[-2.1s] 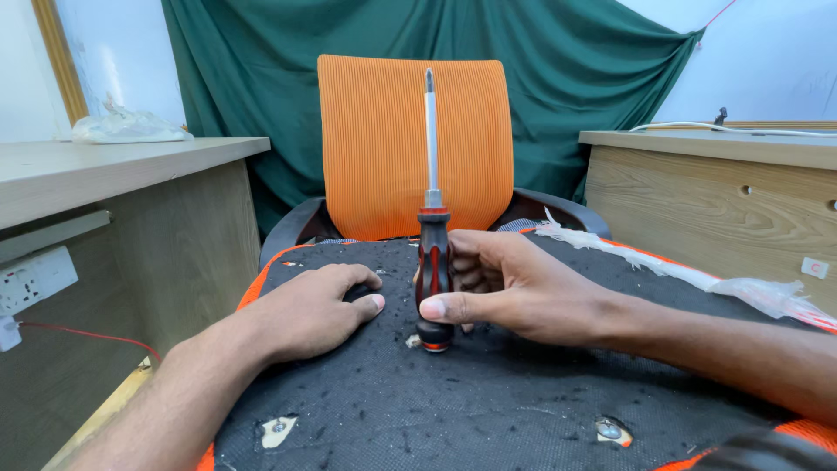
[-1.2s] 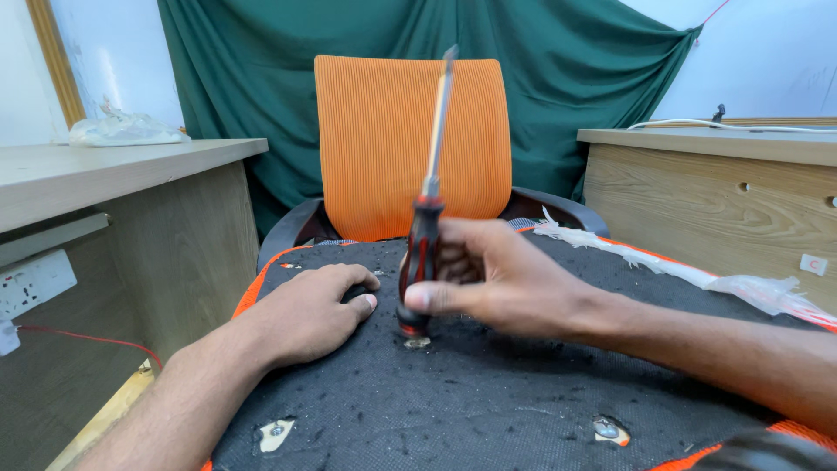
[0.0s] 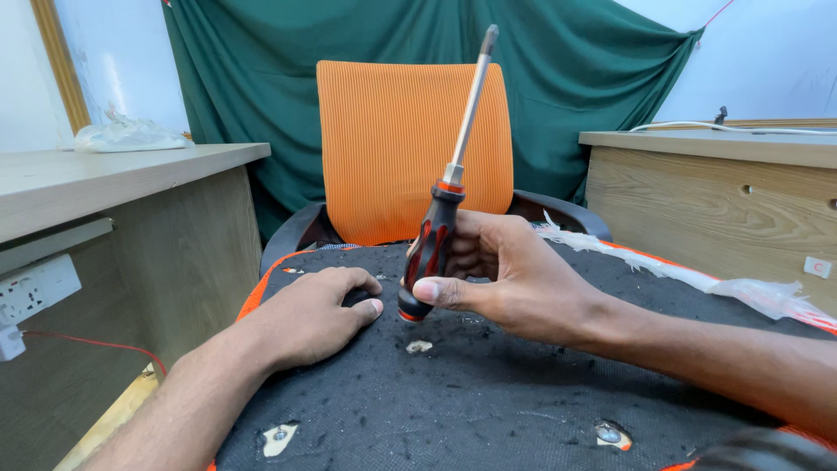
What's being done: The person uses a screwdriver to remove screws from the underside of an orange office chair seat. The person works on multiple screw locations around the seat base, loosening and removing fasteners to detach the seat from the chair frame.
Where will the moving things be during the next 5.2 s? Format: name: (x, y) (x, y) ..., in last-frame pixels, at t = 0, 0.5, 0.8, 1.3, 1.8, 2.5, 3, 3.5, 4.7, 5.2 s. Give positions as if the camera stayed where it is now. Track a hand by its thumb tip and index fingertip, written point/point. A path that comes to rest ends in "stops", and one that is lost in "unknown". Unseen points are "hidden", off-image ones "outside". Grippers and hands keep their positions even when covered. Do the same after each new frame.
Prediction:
red and black screwdriver: (446, 201) (460, 199) (524, 182) (509, 193) (453, 213) (420, 207) (422, 225) (511, 198) (539, 169) (659, 216)
left hand: (383, 306)/(375, 292) (390, 305)/(378, 294) (423, 341)/(373, 293) (415, 346)/(371, 291) (362, 310)/(369, 291) (364, 306)/(374, 293) (364, 306)/(374, 294) (367, 310)/(375, 295) (367, 309)/(368, 294) (312, 308)/(274, 348)
right hand: (420, 294)/(417, 268) (436, 285)/(437, 261) (482, 218)/(475, 225) (467, 239)/(461, 240) (422, 284)/(418, 266) (420, 291)/(413, 280) (416, 301)/(408, 291) (496, 246)/(499, 246) (511, 222)/(514, 218) (654, 230)/(664, 245)

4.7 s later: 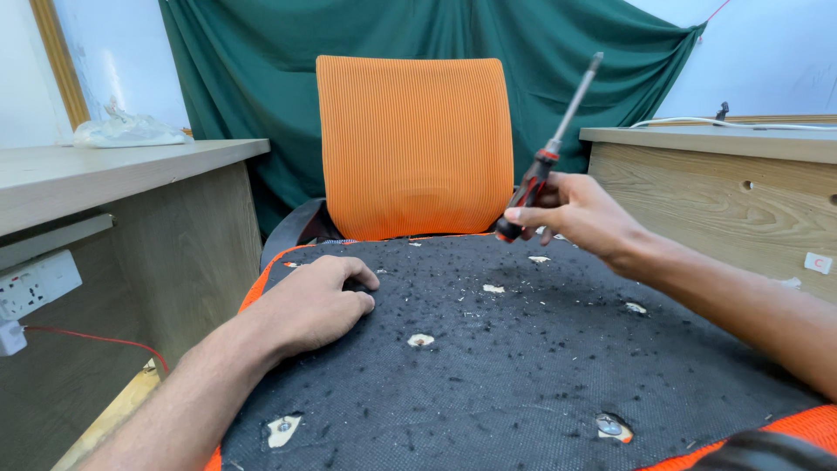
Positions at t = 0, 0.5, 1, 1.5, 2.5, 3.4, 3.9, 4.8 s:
red and black screwdriver: (543, 162) (664, 210) (660, 211) (583, 206) (544, 196) (576, 226) (566, 230) (548, 237)
orange seat cushion with black underside: (492, 348) (496, 343) (500, 315) (491, 302) (493, 312) stops
left hand: (368, 304)/(369, 289) (313, 302)/(275, 342) (300, 266)/(285, 273) (291, 255)/(289, 242) (526, 263)/(524, 255) (551, 329)/(556, 316) (550, 335)/(550, 325) (555, 319)/(561, 311)
right hand: (514, 216)/(517, 213) (659, 224)/(669, 239) (646, 205)/(653, 221) (573, 227)/(579, 242) (550, 143)/(549, 131) (580, 165)/(582, 137) (565, 154)/(556, 145) (508, 145)/(511, 168)

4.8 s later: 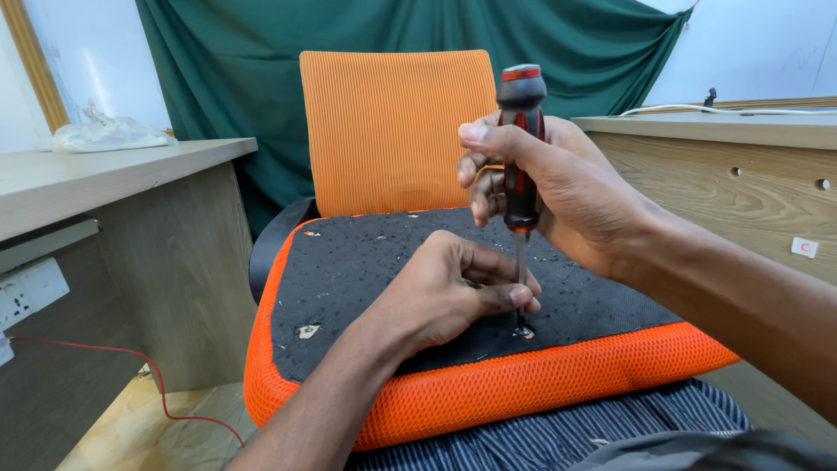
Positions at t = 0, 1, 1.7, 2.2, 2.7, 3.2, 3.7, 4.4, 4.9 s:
red and black screwdriver: (521, 216) (520, 208) (535, 198) (521, 204) (530, 203) stops
left hand: (532, 295)/(539, 289) (534, 276)/(539, 275) (552, 280)/(545, 278) (552, 274)/(551, 277) (539, 275)/(547, 272) (538, 275)/(543, 266) (535, 274)/(538, 272) stops
right hand: (480, 130)/(484, 153) (535, 163)/(487, 165) (525, 182)/(493, 173) (538, 184)/(508, 180) (535, 180)/(507, 173) (553, 164)/(528, 176) (546, 162)/(518, 164) (549, 154)/(513, 152) (552, 155)/(521, 158)

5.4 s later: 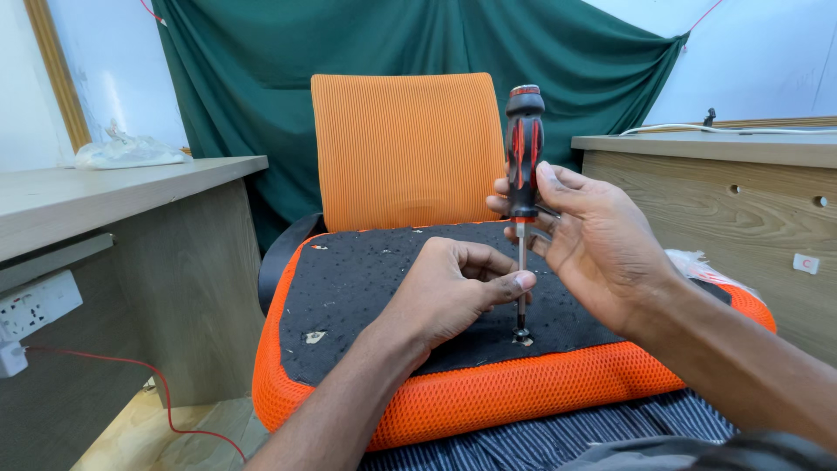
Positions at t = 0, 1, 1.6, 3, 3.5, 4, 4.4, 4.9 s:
red and black screwdriver: (522, 209) (529, 207) (530, 205) (531, 204) (535, 206) stops
left hand: (532, 280)/(526, 283) (534, 298)/(534, 303) (532, 292)/(536, 294) (530, 305)/(535, 296) (535, 312)/(534, 303) (535, 309)/(534, 304) (538, 309)/(537, 303) (540, 305)/(534, 304)
right hand: (546, 167)/(517, 173) (544, 167)/(522, 165) (557, 176)/(523, 184) (541, 184)/(520, 182) (557, 183)/(526, 187) (562, 181)/(527, 181) (553, 181)/(528, 188) (550, 181)/(525, 180)

